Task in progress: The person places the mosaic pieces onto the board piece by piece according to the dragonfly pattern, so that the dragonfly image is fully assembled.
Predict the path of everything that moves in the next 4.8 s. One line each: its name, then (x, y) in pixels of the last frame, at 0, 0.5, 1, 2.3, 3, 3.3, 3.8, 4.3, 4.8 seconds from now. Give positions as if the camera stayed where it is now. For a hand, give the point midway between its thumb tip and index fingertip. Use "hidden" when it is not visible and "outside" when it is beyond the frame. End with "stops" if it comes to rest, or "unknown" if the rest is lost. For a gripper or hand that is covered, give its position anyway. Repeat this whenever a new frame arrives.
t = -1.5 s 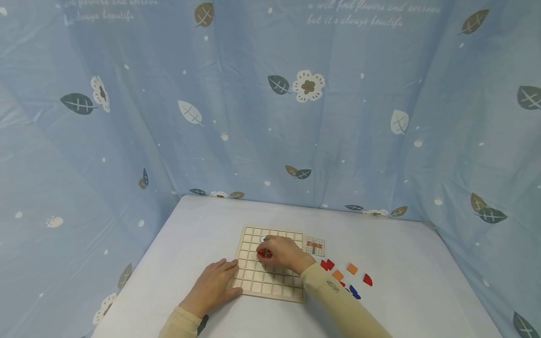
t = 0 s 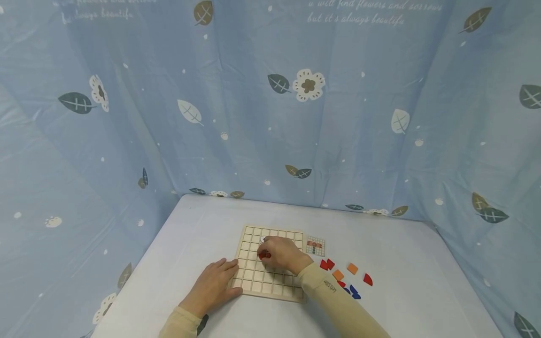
orange square piece: (352, 269) (352, 269) (352, 269) hidden (352, 268) (352, 268) (349, 268) (340, 258) (310, 244)
right hand: (257, 261) (257, 260) (259, 260) (339, 259) (355, 274) (353, 275) (350, 274) (339, 263) (309, 250)

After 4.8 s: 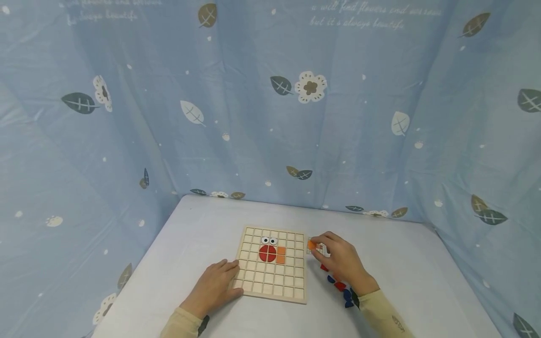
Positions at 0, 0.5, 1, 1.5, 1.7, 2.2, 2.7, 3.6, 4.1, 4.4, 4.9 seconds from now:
orange square piece: (311, 245) (278, 237) (260, 229) (253, 230) (254, 237) (254, 245) stops
right hand: (310, 250) (277, 242) (257, 233) (250, 233) (250, 240) (250, 249) (251, 250) (250, 251) (249, 246) (257, 240) (288, 248)

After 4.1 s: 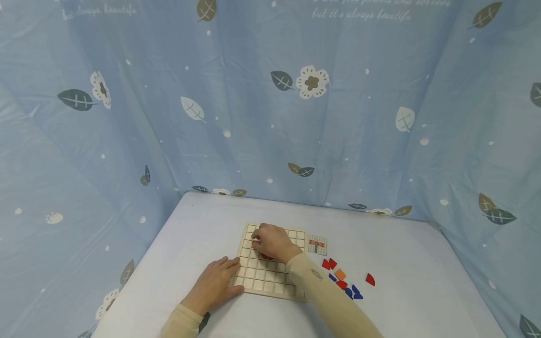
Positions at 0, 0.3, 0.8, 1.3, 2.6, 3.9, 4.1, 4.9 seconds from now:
orange square piece: (341, 274) (341, 274) hidden hidden (340, 275) (341, 275) (340, 273) (312, 262)
right hand: (250, 244) (257, 239) (289, 246) (322, 261) (340, 280) (339, 282) (337, 280) (311, 267)

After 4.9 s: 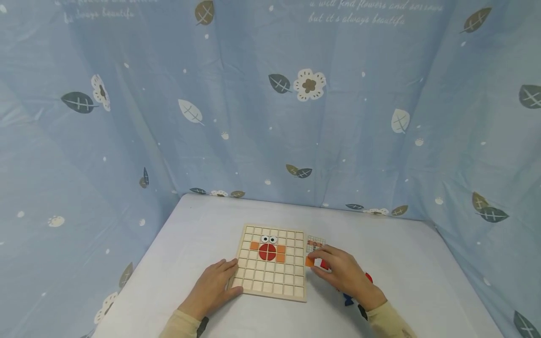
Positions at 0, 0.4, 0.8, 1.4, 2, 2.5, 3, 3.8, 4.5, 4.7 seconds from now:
orange square piece: (310, 262) (295, 255) (278, 248) (259, 236) (253, 247) (252, 254) stops
right hand: (310, 267) (295, 261) (277, 253) (257, 240) (250, 250) (249, 258) stops

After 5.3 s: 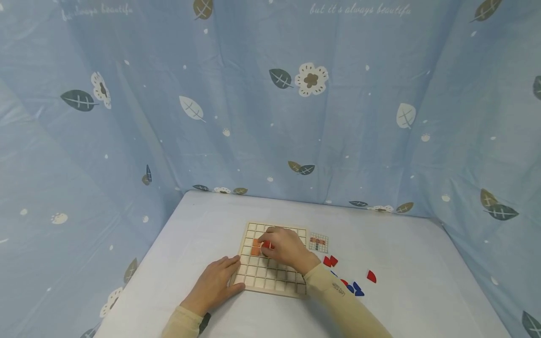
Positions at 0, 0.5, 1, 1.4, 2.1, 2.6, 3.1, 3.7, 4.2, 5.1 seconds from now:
red quarter-circle piece: (371, 276) (371, 276) (371, 276) (371, 276) (371, 276) (372, 275) (371, 276) (370, 275) (365, 270) (335, 257)
right hand: (257, 248) (279, 248) (312, 248) (352, 253) (375, 281) (372, 283) (370, 283) (369, 283) (364, 277) (333, 262)

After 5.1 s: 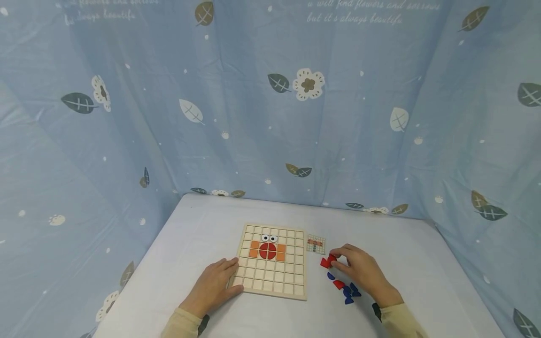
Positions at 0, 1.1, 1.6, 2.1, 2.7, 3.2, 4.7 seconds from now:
red quarter-circle piece: (332, 257) (291, 242) (290, 247) stops
right hand: (330, 263) (288, 247) (286, 251) (286, 252) (285, 253) (286, 252) (331, 259)

